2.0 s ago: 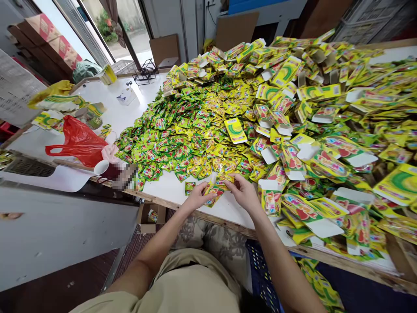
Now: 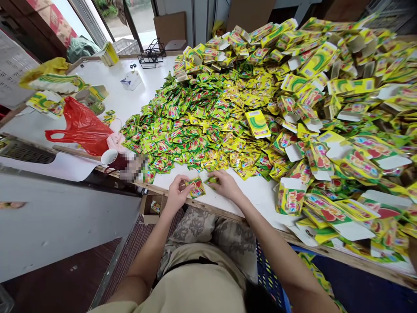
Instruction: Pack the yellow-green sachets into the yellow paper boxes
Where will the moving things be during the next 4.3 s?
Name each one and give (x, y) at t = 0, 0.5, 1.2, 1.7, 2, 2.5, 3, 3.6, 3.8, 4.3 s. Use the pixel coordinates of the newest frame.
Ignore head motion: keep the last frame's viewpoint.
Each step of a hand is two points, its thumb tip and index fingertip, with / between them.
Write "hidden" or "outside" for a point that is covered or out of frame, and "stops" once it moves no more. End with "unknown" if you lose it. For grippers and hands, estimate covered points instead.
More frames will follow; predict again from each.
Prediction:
yellow paper box with watermelon print: (196, 188) (217, 194) stops
left hand: (193, 185)/(189, 182) (216, 190)/(217, 186) (219, 192)/(219, 190) (218, 193)/(218, 191) (219, 193)/(219, 192) (219, 193)/(216, 181) (225, 192)/(222, 186) (219, 182)/(223, 184) (222, 185)/(225, 183) (221, 185)/(221, 183)
right hand: (209, 183)/(207, 176) (226, 178)/(225, 171) (227, 182)/(223, 182) (225, 184)/(222, 187) (225, 187)/(221, 187) (220, 194)/(220, 195) (224, 188)/(224, 195) (228, 185)/(227, 185) (225, 189)/(227, 184) (227, 189)/(226, 187)

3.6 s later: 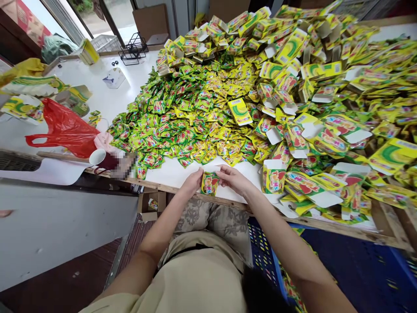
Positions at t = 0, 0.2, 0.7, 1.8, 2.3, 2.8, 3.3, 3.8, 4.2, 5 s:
yellow paper box with watermelon print: (274, 178) (274, 178) (274, 178) (274, 178) (274, 178) (274, 178) (274, 178) (274, 178) (274, 178) (255, 180)
left hand: (208, 171)/(213, 173) (210, 174)/(214, 172) (210, 174)/(210, 172) (212, 171)/(210, 171) (211, 177)/(210, 175) (212, 181)/(211, 175) (217, 184)/(212, 177) (191, 165)/(188, 158) (200, 169)/(201, 163) (196, 171)/(188, 164)
right hand: (216, 173)/(216, 173) (213, 176)/(215, 173) (215, 177)/(215, 175) (214, 170)/(215, 172) (216, 177)/(214, 177) (216, 179)/(214, 177) (213, 174)/(216, 175) (273, 209)/(271, 208) (231, 166)/(232, 158) (253, 164)/(254, 158)

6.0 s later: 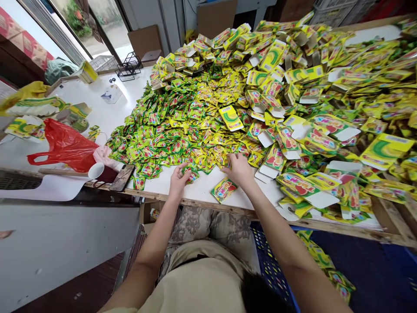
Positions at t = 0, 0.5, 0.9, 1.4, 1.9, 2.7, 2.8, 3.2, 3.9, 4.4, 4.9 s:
yellow paper box with watermelon print: (223, 190) (223, 190) (223, 190) (223, 190) (223, 190) (223, 190) (223, 190) (223, 190) (224, 186) (217, 185) (215, 182)
bunch of yellow-green sachets: (189, 174) (202, 175) (203, 177) (206, 177) (206, 175) (209, 180) (210, 179) (229, 177) (239, 178) (230, 177) (229, 179)
left hand: (191, 171)/(186, 163) (201, 174)/(200, 170) (198, 175)/(200, 172) (198, 176)/(199, 171) (206, 177)/(201, 171) (210, 185)/(207, 171) (211, 184)/(206, 170) (221, 186)/(214, 172) (215, 194)/(216, 179) (212, 182)/(204, 174) (208, 178)/(204, 176)
right hand: (226, 166)/(229, 157) (203, 179)/(206, 175) (204, 180)/(211, 176) (211, 172)/(213, 173) (210, 173)/(214, 177) (208, 182)/(207, 174) (211, 180)/(211, 177) (225, 183)/(229, 179) (234, 181)/(237, 177) (229, 179)/(228, 177) (225, 180)/(226, 176)

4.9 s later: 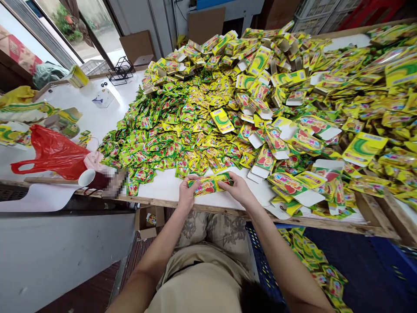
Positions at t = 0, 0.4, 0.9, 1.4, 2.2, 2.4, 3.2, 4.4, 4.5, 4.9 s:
yellow paper box with watermelon print: (205, 186) (205, 187) (204, 184) (202, 185) (204, 188) (204, 188) (204, 187) (209, 193) stops
left hand: (201, 181)/(197, 179) (200, 181)/(197, 179) (200, 179)/(197, 178) (198, 178)/(198, 178) (208, 192)/(202, 182) (208, 191)/(203, 182) (207, 188)/(201, 181) (206, 179)/(211, 180) (208, 183)/(211, 180) (207, 180)/(206, 179)
right hand: (218, 182)/(219, 178) (215, 184)/(218, 181) (214, 181)/(217, 182) (211, 183)/(207, 182) (215, 187)/(216, 189) (214, 187)/(215, 188) (217, 183)/(214, 187) (215, 183)/(215, 182) (213, 185)/(212, 183) (213, 182)/(214, 180)

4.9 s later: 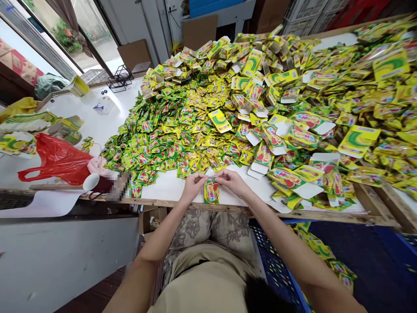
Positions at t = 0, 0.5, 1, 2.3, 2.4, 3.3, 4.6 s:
left hand: (209, 179)/(207, 178) (211, 183)/(208, 178) (210, 184)/(209, 181) (210, 186)/(210, 184) (210, 185)/(210, 185) (186, 172)/(177, 169) (167, 172)/(162, 171)
right hand: (214, 180)/(216, 179) (215, 186)/(215, 180) (213, 185)/(215, 183) (216, 186)/(215, 185) (216, 186)/(214, 185) (225, 179)/(223, 175) (206, 179)/(199, 181)

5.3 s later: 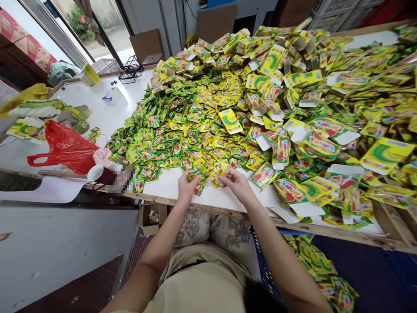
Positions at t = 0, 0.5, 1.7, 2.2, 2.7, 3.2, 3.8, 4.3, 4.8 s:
bunch of yellow-green sachets: (194, 177) (205, 180) (214, 189) (213, 189) (212, 186) stops
left hand: (201, 176)/(196, 173) (208, 180)/(208, 176) (201, 196)/(196, 180) stops
right hand: (218, 177)/(223, 177) (209, 183)/(214, 183) (213, 189)/(216, 187) (212, 191)/(215, 189) (210, 184)/(208, 182) (213, 181)/(215, 182) (211, 183)/(215, 180) (211, 186)/(213, 184) (209, 186)/(210, 184)

